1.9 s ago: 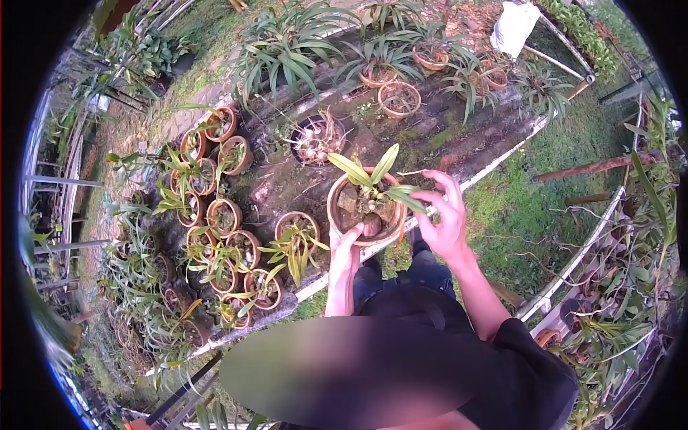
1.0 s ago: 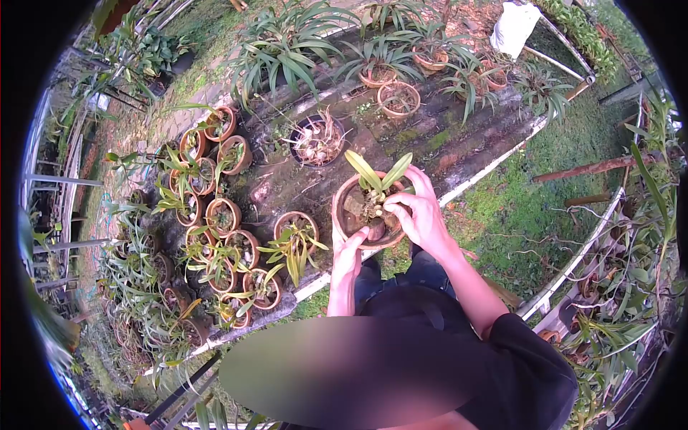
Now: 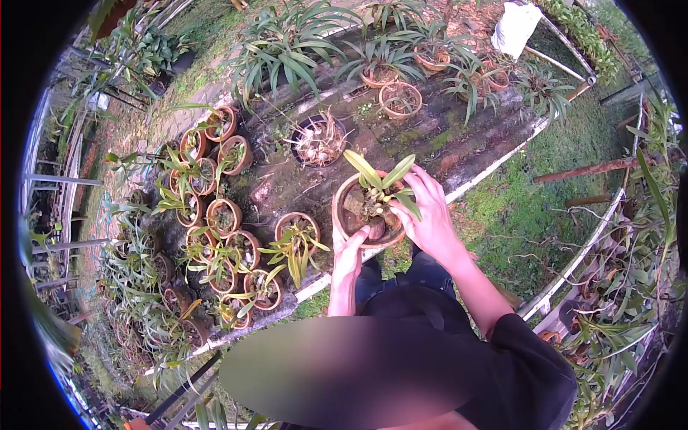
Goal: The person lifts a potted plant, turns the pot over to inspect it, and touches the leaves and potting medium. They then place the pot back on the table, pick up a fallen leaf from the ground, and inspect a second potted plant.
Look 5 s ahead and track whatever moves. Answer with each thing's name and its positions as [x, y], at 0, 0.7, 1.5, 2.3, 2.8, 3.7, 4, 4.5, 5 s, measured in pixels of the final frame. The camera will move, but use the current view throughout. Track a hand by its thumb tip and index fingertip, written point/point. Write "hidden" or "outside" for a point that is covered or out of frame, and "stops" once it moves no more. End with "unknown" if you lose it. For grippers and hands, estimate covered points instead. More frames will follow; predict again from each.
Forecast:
terracotta pot with short-leaved orchid: [371, 209] [368, 208] [376, 207] [368, 205] [369, 204] [362, 209] [357, 209] [365, 213] [362, 215]
left hand: [365, 229]/[347, 205] [362, 231]/[336, 201] [378, 228]/[332, 194] [360, 234]/[333, 204] [360, 230]/[337, 200] [353, 233]/[327, 198] [344, 232]/[335, 209] [358, 243]/[328, 205] [363, 239]/[313, 206]
right hand: [397, 210]/[394, 198] [416, 214]/[419, 209] [381, 220]/[378, 213] [459, 206]/[466, 203] [420, 225]/[423, 211] [391, 219]/[387, 203] [387, 221]/[384, 200] [392, 220]/[390, 205] [363, 236]/[360, 228]

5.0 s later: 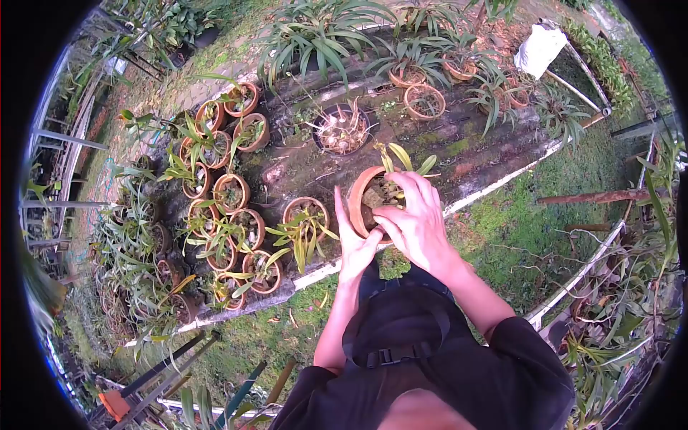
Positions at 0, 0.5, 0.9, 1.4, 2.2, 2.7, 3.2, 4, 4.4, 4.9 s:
terracotta pot with short-leaved orchid: [384, 204] [381, 211] [375, 211] [356, 208] [299, 181] [275, 163] [286, 168] stops
terracotta pot with long-leaved orchid and white tag: [262, 272] [262, 272] [262, 272] [262, 272] [262, 272] [262, 272] [267, 274] [251, 280] [253, 234] [333, 205]
left hand: [382, 227]/[335, 189] [385, 226]/[331, 195] [372, 237]/[331, 196] [347, 233]/[323, 199] [297, 194]/[280, 180] [239, 243]/[246, 246] [270, 289]/[271, 294] [256, 298]/[253, 292] [239, 259]/[229, 247] [305, 223]/[305, 204]
right hand: [387, 223]/[384, 214] [374, 221]/[378, 219] [439, 199]/[442, 197] [428, 212]/[430, 197] [331, 189]/[325, 167] [295, 164]/[296, 147] [304, 171]/[304, 155] [317, 199]/[317, 186] [277, 216]/[271, 199] [366, 190]/[364, 167]

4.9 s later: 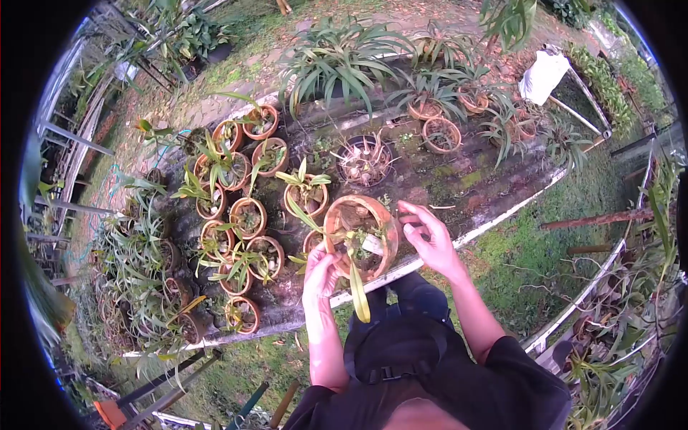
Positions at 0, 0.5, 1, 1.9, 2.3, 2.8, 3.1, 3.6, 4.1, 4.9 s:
terracotta pot with long-leaved orchid and white tag: [361, 238] [412, 243] [409, 249] [413, 257] [413, 277] [420, 286] [415, 290] [401, 291] [416, 266] [395, 241]
left hand: [336, 255]/[336, 237] [392, 245]/[390, 234] [386, 249]/[386, 237] [392, 254]/[395, 236] [392, 260]/[399, 241] [401, 268]/[408, 247] [408, 263]/[416, 253] [389, 266]/[402, 249] [389, 244]/[387, 224] [364, 240]/[377, 227]
right hand: [403, 228]/[399, 205] [464, 237]/[463, 222] [498, 236]/[498, 233] [488, 228]/[487, 226] [471, 241]/[462, 227] [449, 241]/[449, 243] [476, 224]/[473, 225] [449, 266]/[420, 256] [443, 269]/[440, 230] [457, 250]/[469, 213]

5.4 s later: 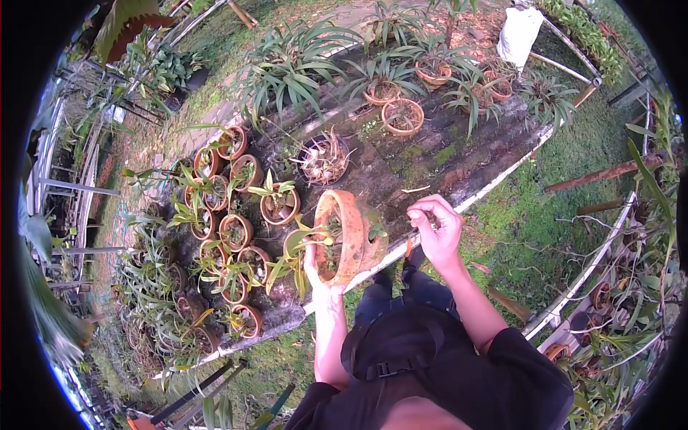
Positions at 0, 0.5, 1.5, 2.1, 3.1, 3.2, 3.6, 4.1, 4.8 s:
terracotta pot with long-leaved orchid and white tag: [348, 238] [355, 233] [352, 238] [360, 243] [356, 271] [358, 273] [360, 287] [361, 298] [362, 292]
left hand: [301, 240]/[328, 221] [312, 236]/[334, 218] [309, 238]/[328, 223] [313, 240]/[327, 226] [310, 249]/[333, 233] [310, 251]/[334, 234] [308, 256]/[342, 241] [313, 264]/[355, 253] [313, 262]/[352, 250]
right hand: [411, 212]/[411, 210] [389, 241]/[388, 215] [442, 220]/[442, 207] [399, 224]/[402, 220] [406, 244]/[401, 233] [396, 257]/[392, 244] [395, 243]/[395, 244] [403, 236]/[407, 234] [396, 248]/[398, 249]

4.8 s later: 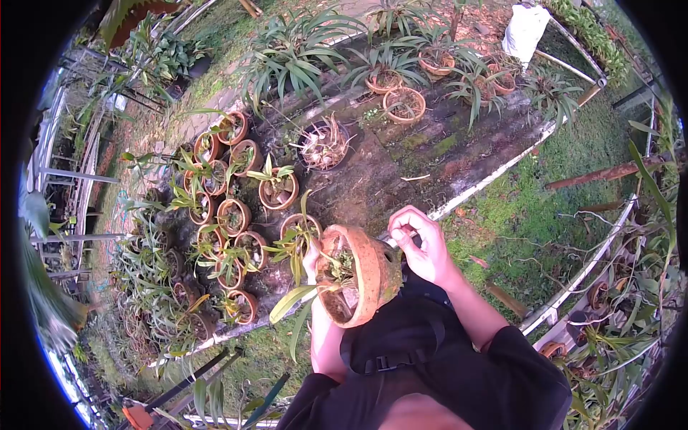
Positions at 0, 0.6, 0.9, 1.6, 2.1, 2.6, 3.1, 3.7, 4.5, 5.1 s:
terracotta pot with long-leaved orchid and white tag: [357, 275] [358, 235] [386, 204] [379, 214] [344, 205] [351, 207] [354, 211] [353, 211] [357, 213] [364, 210]
left hand: [308, 243]/[348, 232] [294, 227]/[331, 214] [305, 218]/[344, 200] [344, 235]/[344, 213] [350, 229]/[303, 196] [361, 232]/[306, 204] [365, 233]/[307, 207] [356, 237]/[312, 208] [366, 237]/[314, 210] [366, 236]/[325, 209]
right hand: [393, 230]/[394, 232] [383, 290]/[387, 188] [435, 212]/[410, 172] [428, 196]/[390, 171] [384, 220]/[385, 201] [375, 233]/[376, 223] [376, 229]/[377, 224] [422, 224]/[422, 215] [376, 229]/[381, 227] [388, 230]/[393, 211]

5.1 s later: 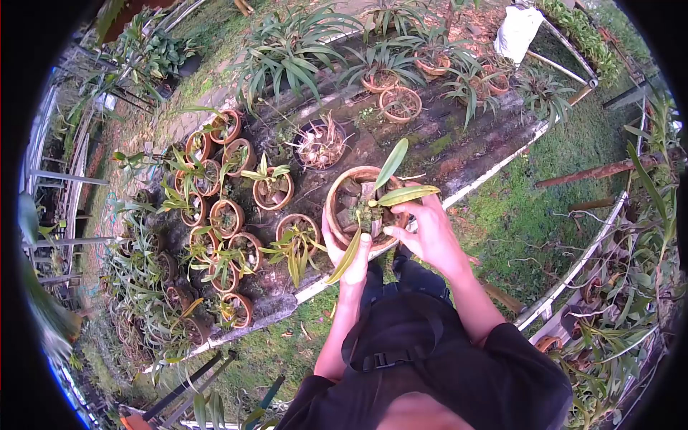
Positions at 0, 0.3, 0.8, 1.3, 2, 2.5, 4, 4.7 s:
right hand: [394, 229]/[399, 210] [383, 231]/[388, 211] [404, 208]/[398, 194] [405, 206]/[404, 196] [387, 229]/[390, 227] [420, 219]/[420, 216] [393, 217]/[398, 210] [396, 220]/[395, 215]

